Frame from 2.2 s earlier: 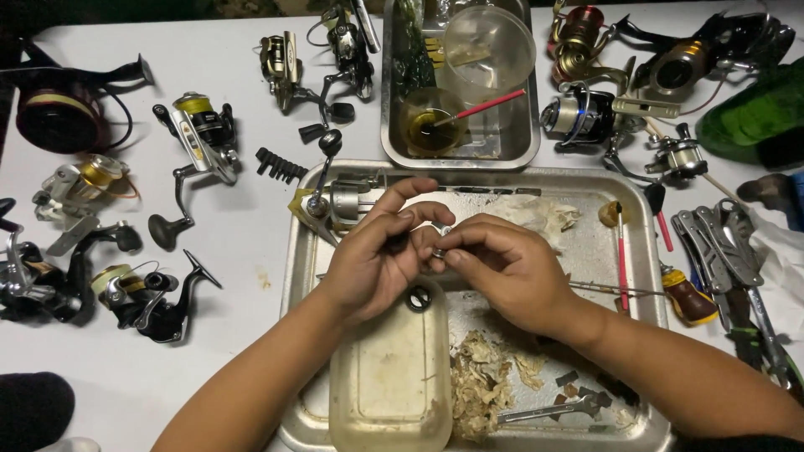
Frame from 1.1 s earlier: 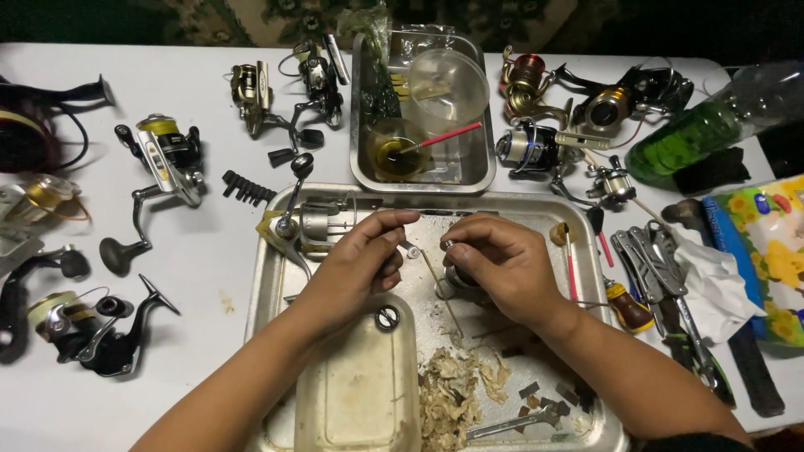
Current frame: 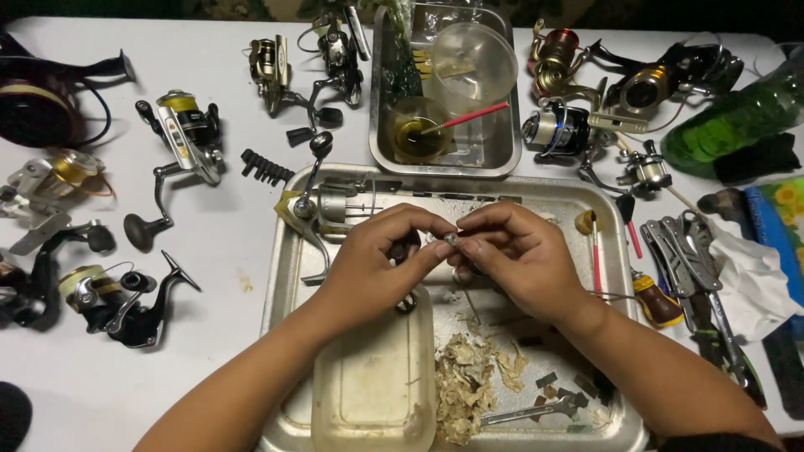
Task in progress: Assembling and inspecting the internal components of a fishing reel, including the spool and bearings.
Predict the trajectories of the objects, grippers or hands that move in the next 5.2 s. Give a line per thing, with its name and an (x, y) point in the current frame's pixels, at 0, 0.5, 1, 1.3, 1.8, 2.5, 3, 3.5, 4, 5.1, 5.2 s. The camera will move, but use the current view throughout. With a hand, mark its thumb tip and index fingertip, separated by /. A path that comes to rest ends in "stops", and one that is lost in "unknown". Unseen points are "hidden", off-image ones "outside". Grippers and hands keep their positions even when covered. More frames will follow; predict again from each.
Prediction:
round brown drag knob housing: (398, 251) (400, 255) (406, 234) (408, 222) (426, 245) (426, 248) (422, 242) (428, 241) (440, 262) (439, 238) (443, 236)
small silver coil spring: (451, 239) (453, 249) (496, 209) (492, 206) (467, 223) (433, 245) (436, 252) (439, 258) (443, 265) (444, 238) (444, 236)
left hand: (447, 245)/(452, 230) (445, 249)/(454, 243) (406, 246)/(441, 205) (417, 226)/(422, 171) (432, 260)/(442, 194) (436, 256)/(447, 195) (427, 243)/(430, 174) (426, 254)/(433, 174) (443, 289)/(449, 182) (440, 259)/(444, 206) (440, 260)/(444, 207)
right hand: (466, 247)/(463, 226) (458, 249)/(453, 241) (499, 214)/(499, 202) (494, 213)/(497, 199) (439, 259)/(442, 244) (438, 267)/(437, 249) (462, 235)/(458, 215) (435, 261)/(437, 228) (451, 273)/(456, 262) (456, 241)/(451, 236) (456, 243)/(453, 240)

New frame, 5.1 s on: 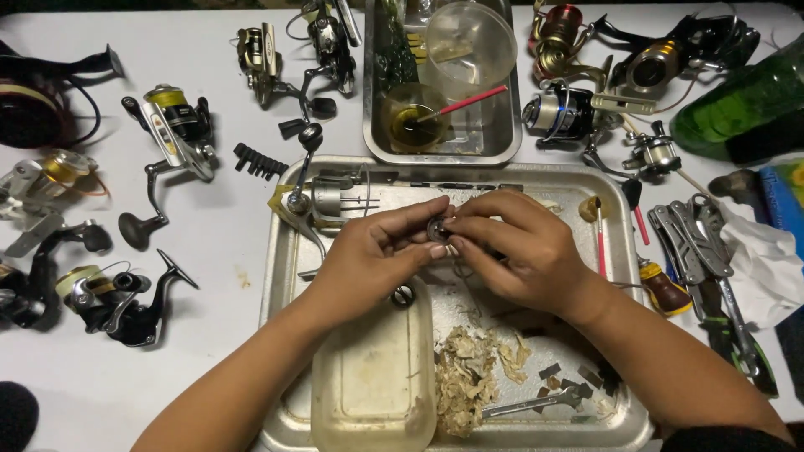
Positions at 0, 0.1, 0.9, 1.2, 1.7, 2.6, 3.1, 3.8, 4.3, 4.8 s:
round brown drag knob housing: (438, 231) (442, 228) (436, 230) (436, 226) (399, 239) (400, 234) (402, 227) (445, 262) stops
small silver coil spring: (443, 231) (443, 228) hidden hidden (398, 238) (400, 233) (402, 227) (444, 261) stops
flat gray hex nut: (431, 227) (431, 227) (431, 227) (431, 227) (431, 227) (441, 220) (447, 215) (456, 257) (458, 252) (454, 245)
left hand: (440, 253)/(443, 197) (440, 254)/(443, 199) (438, 250)/(441, 200) (437, 243)/(442, 199) (393, 241)/(405, 213) (385, 236)/(404, 211) (381, 233)/(401, 202) (425, 267)/(447, 234) (429, 269)/(450, 239) (431, 267)/(448, 242)
right hand: (455, 234)/(450, 229) (455, 236)/(452, 232) (443, 245)/(439, 236) (442, 242)/(436, 231) (446, 218)/(434, 205) (435, 237)/(434, 220) (456, 225)/(446, 207) (458, 261)/(455, 254) (462, 258)/(459, 245) (463, 245)/(460, 244)

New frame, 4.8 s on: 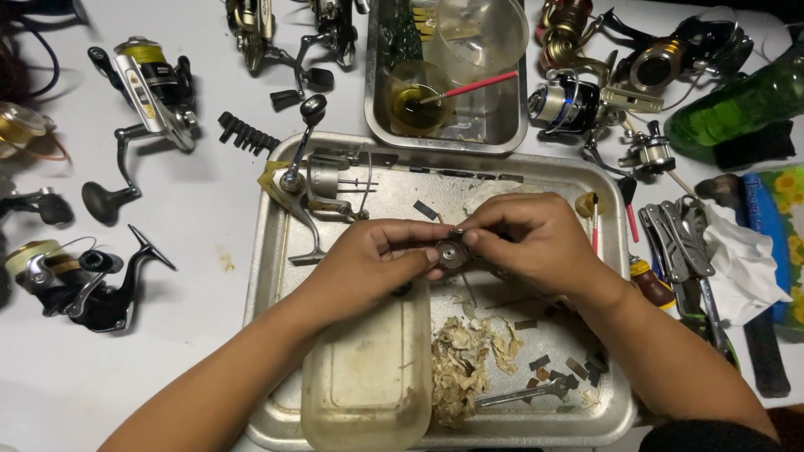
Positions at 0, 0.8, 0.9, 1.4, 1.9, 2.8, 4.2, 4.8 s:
round brown drag knob housing: (450, 255) (448, 250) (447, 250) (449, 251) (448, 252) (451, 268) (406, 240) (446, 218)
small silver coil spring: (450, 255) (448, 250) (447, 250) (449, 251) (448, 252) (451, 268) (406, 240) (446, 218)
flat gray hex nut: (457, 235) (475, 215) (476, 216) (475, 218) (477, 220) (480, 214) (586, 145) (610, 127)
left hand: (434, 257)/(451, 231) (432, 251)/(446, 231) (433, 252)/(446, 230) (432, 259)/(447, 233) (433, 261)/(447, 233) (438, 279)/(453, 247) (398, 245)/(410, 220) (434, 225)/(452, 201)
right hand: (466, 235)/(464, 234) (486, 212)/(478, 219) (487, 213)/(479, 220) (488, 219)/(477, 221) (489, 218)/(476, 222) (493, 213)/(482, 217) (593, 149)/(602, 162) (614, 137)/(609, 144)

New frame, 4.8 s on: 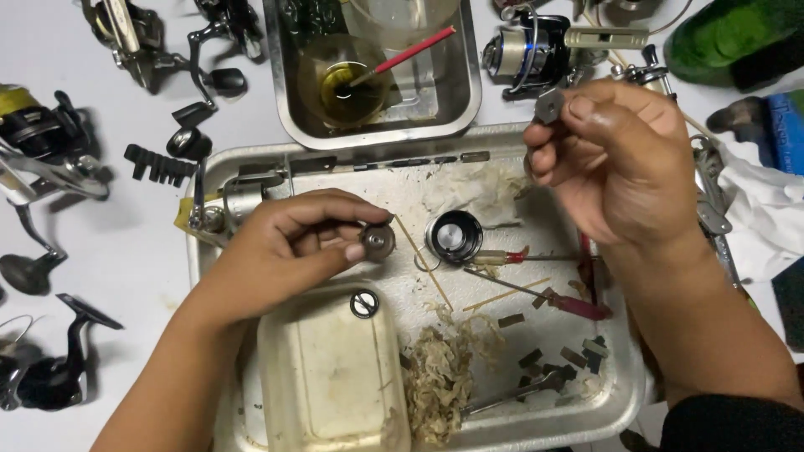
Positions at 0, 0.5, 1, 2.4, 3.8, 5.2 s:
round brown drag knob housing: (377, 241) (388, 255) (394, 288) (400, 270) (378, 234) (383, 247)
small silver coil spring: (377, 241) (388, 254) hidden (400, 268) hidden (383, 247)
flat gray hex nut: (549, 107) (503, 129) (491, 134) (456, 164) (442, 201) (442, 198)
left hand: (361, 255)/(383, 217) (374, 266)/(398, 235) (391, 302)/(420, 281) (385, 281)/(408, 254) (353, 233)/(370, 221) (378, 272)/(380, 221)
right hand: (566, 109)/(561, 119) (526, 133)/(512, 130) (507, 137)/(500, 134) (468, 169)/(462, 166) (456, 203)/(449, 191) (456, 203)/(450, 191)

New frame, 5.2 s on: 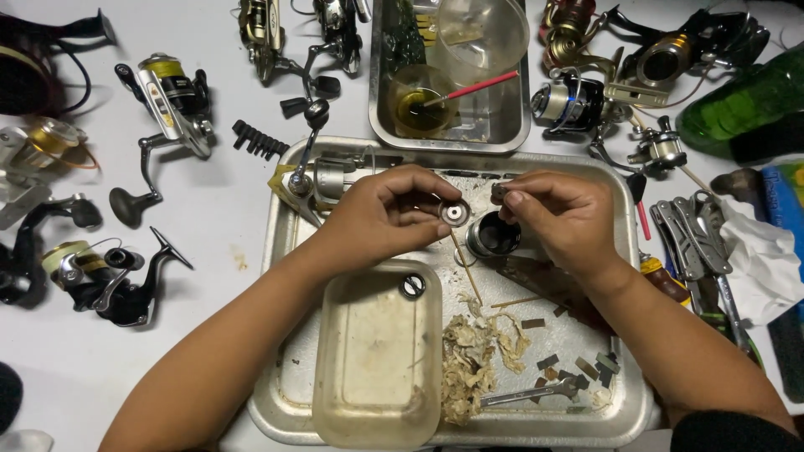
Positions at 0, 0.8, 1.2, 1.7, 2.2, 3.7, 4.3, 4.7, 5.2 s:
round brown drag knob housing: (455, 213) (451, 207) (456, 213) (461, 220) (463, 223) (470, 224) (486, 247) (495, 254) (489, 242)
flat gray hex nut: (499, 192) (498, 193) (492, 198) (478, 215) (465, 221) (470, 223) hidden hidden hidden
left hand: (448, 232)/(455, 194) (445, 231)/(449, 180) (451, 233)/(456, 182) (455, 240)/(461, 190) (459, 244)/(467, 197) (460, 242)/(467, 213) (478, 265)/(483, 247) (484, 277)/(494, 237) (481, 256)/(492, 227)
right hand: (511, 196)/(506, 187) (508, 194)/(503, 188) (502, 201)/(498, 194) (478, 227)/(478, 223) (474, 229)/(474, 232) (475, 230)/(476, 209) (502, 257)/(501, 241) (510, 265)/(509, 249) (499, 244)/(500, 235)

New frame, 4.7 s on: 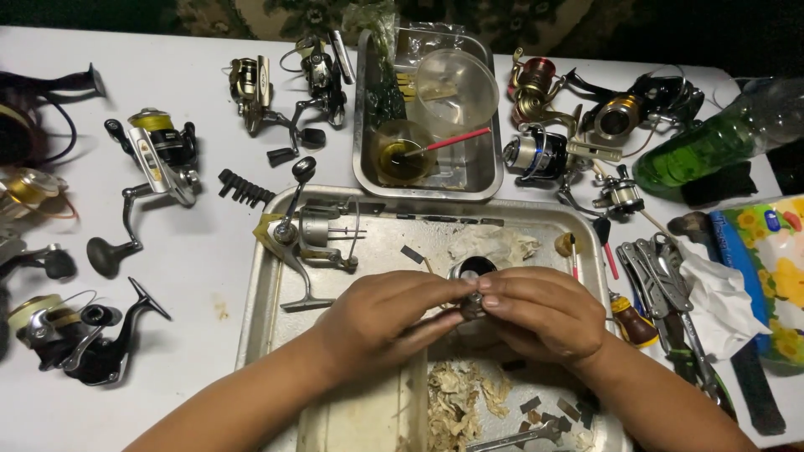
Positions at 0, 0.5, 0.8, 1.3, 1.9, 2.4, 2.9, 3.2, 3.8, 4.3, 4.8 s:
round brown drag knob housing: (472, 304) (467, 291) (469, 298) (448, 267) (451, 266) (450, 267) stops
left hand: (463, 327)/(471, 290) (460, 306)/(468, 279) (458, 311)/(468, 288) (443, 289)/(446, 259) (440, 279)/(445, 257) (439, 277)/(443, 261) (438, 277)/(442, 263) (439, 279)/(441, 261) stops
right hand: (487, 314)/(485, 298) (476, 292)/(477, 284) (475, 300)/(479, 291) (453, 275)/(456, 270) (461, 276)/(459, 271) (464, 287)/(455, 270) (460, 283)/(455, 267) (458, 284)/(463, 266) (454, 284)/(455, 272) (452, 285)/(458, 269) (453, 282)/(461, 260)

